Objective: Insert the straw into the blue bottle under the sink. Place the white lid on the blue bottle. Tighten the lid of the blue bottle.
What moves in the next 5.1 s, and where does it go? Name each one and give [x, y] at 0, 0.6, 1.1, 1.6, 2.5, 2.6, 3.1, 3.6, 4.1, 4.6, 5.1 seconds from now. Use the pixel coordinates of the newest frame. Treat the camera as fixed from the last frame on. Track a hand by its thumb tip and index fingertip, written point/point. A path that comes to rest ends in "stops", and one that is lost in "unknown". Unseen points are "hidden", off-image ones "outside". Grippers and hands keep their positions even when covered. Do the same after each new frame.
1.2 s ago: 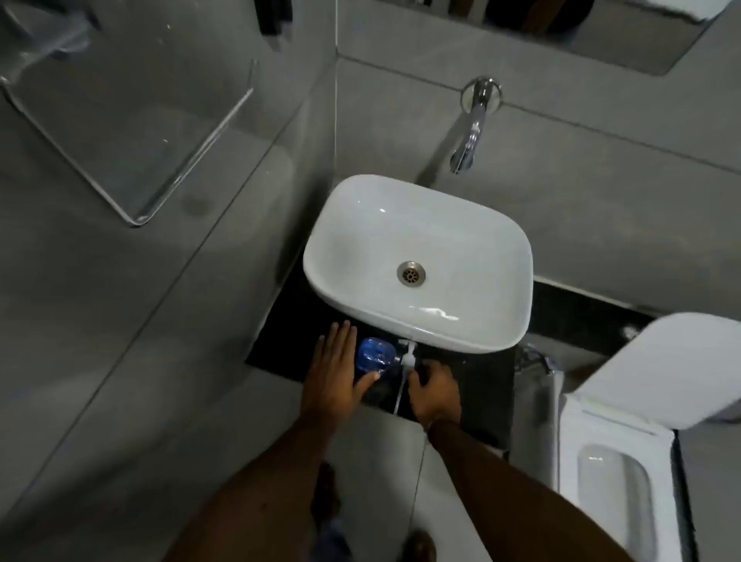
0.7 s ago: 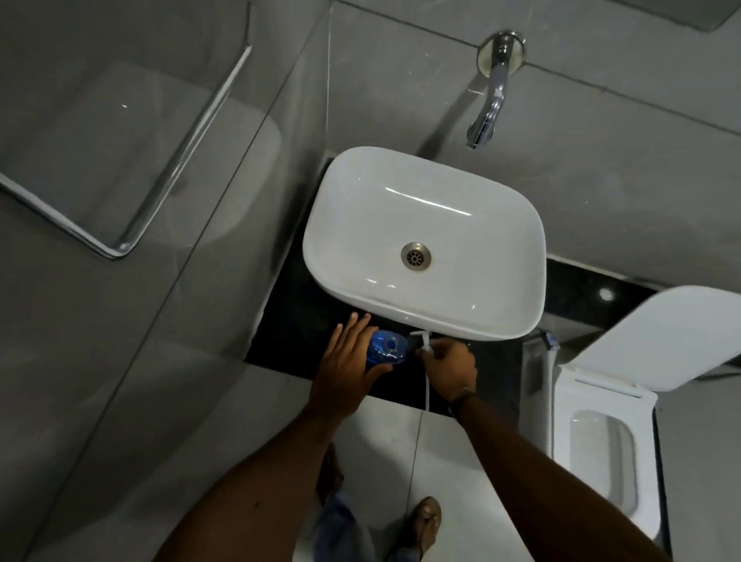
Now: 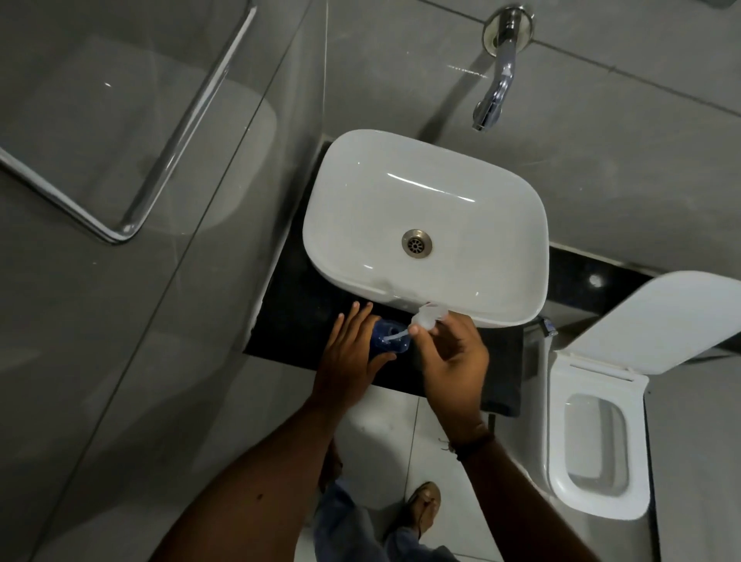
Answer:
white pump lid with straw: [427, 317] [430, 310] [399, 331] [398, 334] [393, 332] [395, 330] [394, 332] [397, 332] [398, 335] [390, 332] [390, 332]
left hand: [393, 351]/[374, 316] [393, 351]/[374, 315] [391, 349]/[374, 316] [381, 342]/[371, 315] [383, 343]/[372, 317] [387, 343]/[372, 318] [378, 341]/[370, 315] [388, 342]/[372, 316] [391, 349]/[372, 317] [390, 352]/[373, 319] [378, 343]/[361, 312]
right hand: [415, 326]/[420, 318] [421, 322]/[426, 304] [390, 341]/[393, 324] [381, 355]/[409, 345] [374, 348]/[401, 324] [381, 347]/[393, 321] [366, 343]/[410, 326] [378, 333]/[399, 326] [393, 354]/[395, 316] [409, 368]/[413, 325] [391, 352]/[393, 319]

